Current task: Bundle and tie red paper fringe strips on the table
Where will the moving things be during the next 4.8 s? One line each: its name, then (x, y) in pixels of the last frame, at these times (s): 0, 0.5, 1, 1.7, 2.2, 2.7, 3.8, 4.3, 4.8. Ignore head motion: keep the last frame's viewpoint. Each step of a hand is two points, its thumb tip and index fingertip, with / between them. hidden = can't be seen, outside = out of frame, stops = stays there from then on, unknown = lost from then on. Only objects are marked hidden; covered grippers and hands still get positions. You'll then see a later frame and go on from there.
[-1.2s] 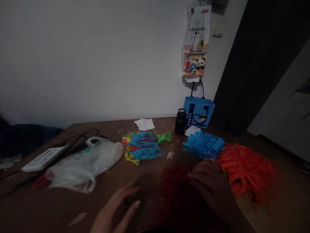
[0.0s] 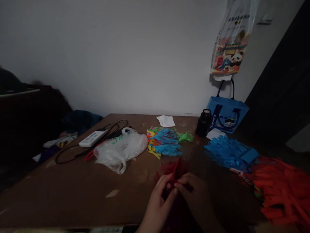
red paper fringe stack: (174, 186) (176, 190) (177, 189) (177, 193) (178, 194) (180, 199) (216, 194) (231, 203) (255, 219)
red paper fringe stack: hidden hidden hidden hidden hidden hidden hidden (254, 160) (278, 185)
left hand: (175, 189)/(173, 175) (173, 187)/(176, 182) (176, 188)/(179, 187) (173, 186)/(176, 185) (170, 185)/(175, 181) (169, 187)/(175, 188) unknown
right hand: (177, 183)/(176, 187) (185, 180)/(177, 182) (186, 185)/(180, 188) (184, 182)/(181, 188) (188, 179)/(178, 175) (193, 180)/(183, 174) (242, 187)/(233, 180) unknown

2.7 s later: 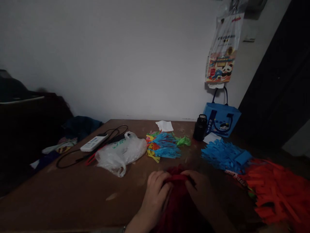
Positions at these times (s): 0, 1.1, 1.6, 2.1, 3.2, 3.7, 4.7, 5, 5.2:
red paper fringe stack: (177, 197) (212, 195) (226, 202) (245, 214) (174, 183) (177, 188) (176, 189) (178, 187) (180, 188)
red paper fringe stack: hidden hidden (246, 161) (269, 185) stops
right hand: (189, 180)/(180, 174) (236, 187)/(228, 181) unknown

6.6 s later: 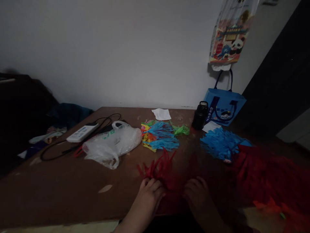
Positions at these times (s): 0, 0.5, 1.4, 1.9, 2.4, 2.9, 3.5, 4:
left hand: (162, 192)/(165, 195) (161, 182)/(164, 181) (164, 192)/(165, 197) (163, 185)/(166, 187) (168, 190)/(170, 193) (169, 191)/(170, 197) (165, 186)/(167, 188) (167, 188)/(169, 187)
right hand: (186, 190)/(183, 196) (187, 180)/(185, 182) (187, 191)/(183, 197) (190, 186)/(184, 190) (177, 188)/(176, 192) (176, 189)/(176, 196) (188, 187)/(185, 190) (185, 186)/(182, 187)

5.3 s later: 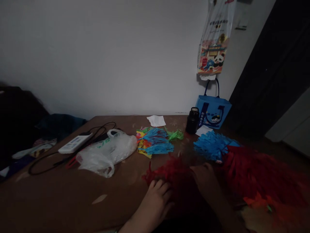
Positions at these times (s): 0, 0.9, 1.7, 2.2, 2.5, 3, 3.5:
red paper fringe stack: (179, 183) (176, 190) (183, 182) (195, 180) (188, 169) stops
small red paper fringe bundle: hidden (178, 170) (237, 167) (249, 167) (229, 184) (199, 213) (171, 224)
left hand: (172, 203)/(174, 196) (160, 178)/(167, 165) (152, 176)/(153, 163) (202, 227)/(211, 212) (196, 190)/(197, 179) (203, 207)/(204, 201) (176, 216)/(176, 216)
right hand: (197, 171)/(190, 170) (190, 173)/(181, 169) (253, 169)/(246, 160) (243, 169)/(234, 164) unknown

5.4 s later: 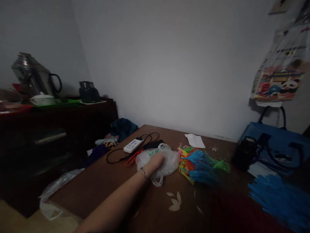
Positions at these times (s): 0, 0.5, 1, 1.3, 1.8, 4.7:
left hand: (170, 154)/(168, 154) (164, 155)/(163, 155) outside outside outside unknown

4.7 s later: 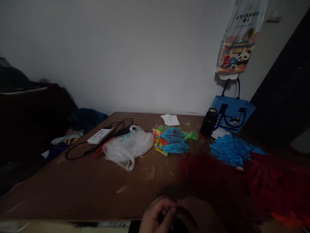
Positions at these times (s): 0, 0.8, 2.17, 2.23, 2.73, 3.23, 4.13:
red paper fringe stack: (203, 172) (203, 172) (203, 172) (203, 172) (205, 171) (189, 196) (183, 195)
small red paper fringe bundle: (177, 211) (177, 213) (183, 163) (180, 150) (174, 126) stops
right hand: (182, 213)/(178, 212) (187, 213)/(181, 216) (202, 187)/(202, 171) (207, 183)/(207, 170) (212, 187)/(203, 182) (212, 214)/(200, 210) (199, 219)/(192, 212)

